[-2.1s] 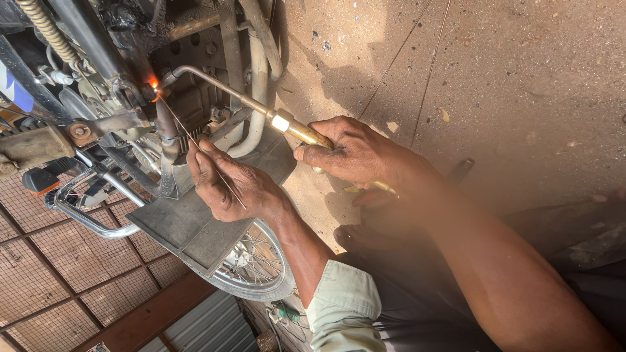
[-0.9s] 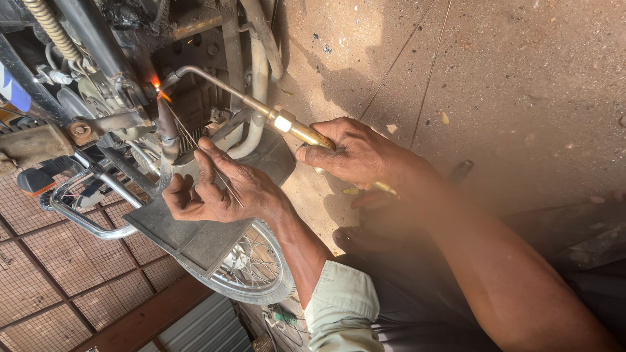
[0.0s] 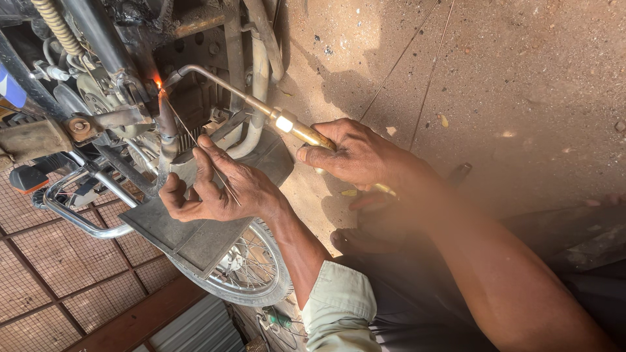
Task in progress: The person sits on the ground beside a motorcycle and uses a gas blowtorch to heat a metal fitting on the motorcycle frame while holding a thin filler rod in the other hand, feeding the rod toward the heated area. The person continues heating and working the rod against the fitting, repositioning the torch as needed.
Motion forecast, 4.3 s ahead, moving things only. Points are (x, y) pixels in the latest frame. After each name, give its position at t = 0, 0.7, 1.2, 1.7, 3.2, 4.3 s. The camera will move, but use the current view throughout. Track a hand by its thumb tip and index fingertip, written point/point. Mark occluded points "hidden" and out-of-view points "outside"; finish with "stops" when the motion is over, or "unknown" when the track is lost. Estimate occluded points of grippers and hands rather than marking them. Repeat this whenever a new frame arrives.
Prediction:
thin metal filler rod: (202, 150) (201, 149) (200, 149) (201, 149) (198, 149) (192, 201)
left hand: (205, 147)/(206, 149) (204, 147)/(205, 150) (203, 145)/(201, 149) (203, 145)/(199, 149) (200, 141)/(194, 145) (192, 199)/(188, 204)

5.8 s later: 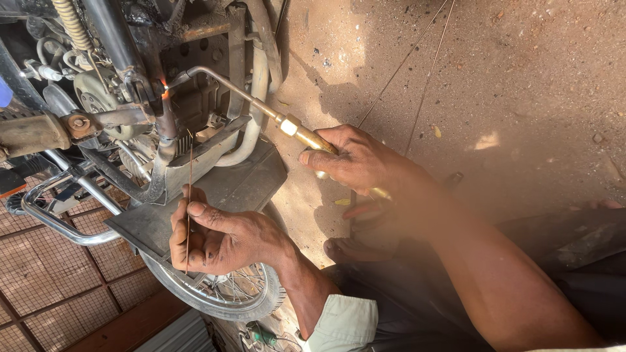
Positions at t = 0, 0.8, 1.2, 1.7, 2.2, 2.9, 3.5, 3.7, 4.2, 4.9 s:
brass gas blowtorch: (290, 125) (328, 130) (387, 159) (318, 22) (311, 39) (241, 33) (274, 8) (255, 38) (259, 41) (267, 27)
thin metal filler rod: (189, 205) (187, 255) (187, 261) (173, 246) (150, 175) (153, 159) (162, 155) (162, 151) stops
left hand: (191, 206)/(184, 220) (187, 245)/(184, 263) (192, 260)/(187, 264) (176, 241)/(166, 251) (175, 180)/(160, 191) (189, 170)/(171, 182) (195, 167)/(185, 177) (197, 167)/(189, 176) stops
right hand: (302, 161)/(316, 170) (333, 164)/(345, 157) (403, 206)/(438, 179) (349, 72)/(358, 9) (334, 65)/(326, 17) (291, 95)/(298, 40) (311, 54)/(346, 4) (294, 86)/(323, 44) (314, 99)/(300, 63) (309, 79)/(340, 36)

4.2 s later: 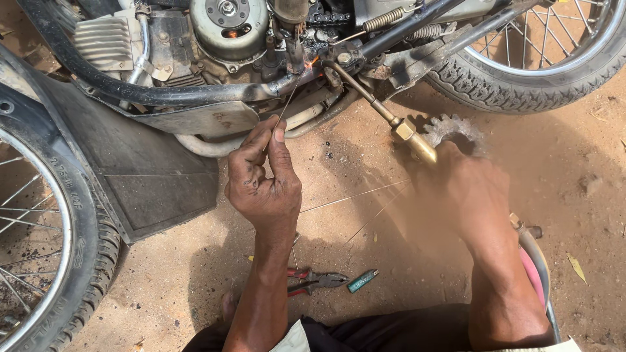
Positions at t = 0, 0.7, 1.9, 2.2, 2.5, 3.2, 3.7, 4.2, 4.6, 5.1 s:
right hand: (407, 172)/(409, 153) (409, 163)/(432, 161) (410, 162)/(439, 165) (411, 164)/(429, 167) (413, 168)/(425, 172) (414, 166)/(434, 180) (412, 165)/(432, 179) (412, 159)/(439, 169) (410, 166)/(426, 176) (411, 170)/(419, 174)

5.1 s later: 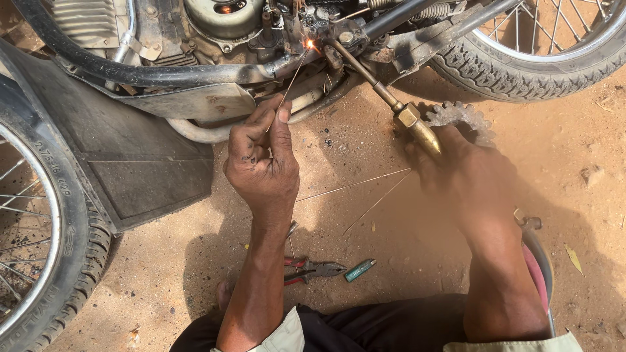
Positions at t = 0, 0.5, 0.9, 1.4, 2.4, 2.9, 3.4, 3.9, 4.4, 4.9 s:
left hand: (283, 117)/(277, 123) (283, 119)/(277, 121) (283, 119)/(277, 121) (287, 118)/(282, 121) (290, 118)/(285, 123) (290, 118)/(287, 122) (294, 117)/(289, 124) (296, 118)/(294, 125) stops
right hand: (412, 157)/(421, 161) (409, 148)/(430, 153) (411, 156)/(420, 155) (414, 157)/(419, 155) (418, 157)/(419, 151) (430, 163)/(413, 146) (424, 159)/(422, 148) (418, 159)/(422, 154) (412, 155)/(427, 157) (414, 159)/(419, 157)

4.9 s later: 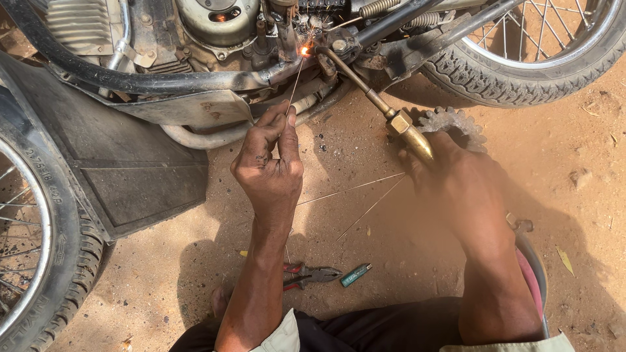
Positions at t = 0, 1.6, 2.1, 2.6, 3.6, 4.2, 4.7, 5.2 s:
brass gas blowtorch: (400, 122) hidden (376, 122) stops
thin metal filler rod: (291, 96) hidden (242, 107) (257, 95) (264, 92) stops

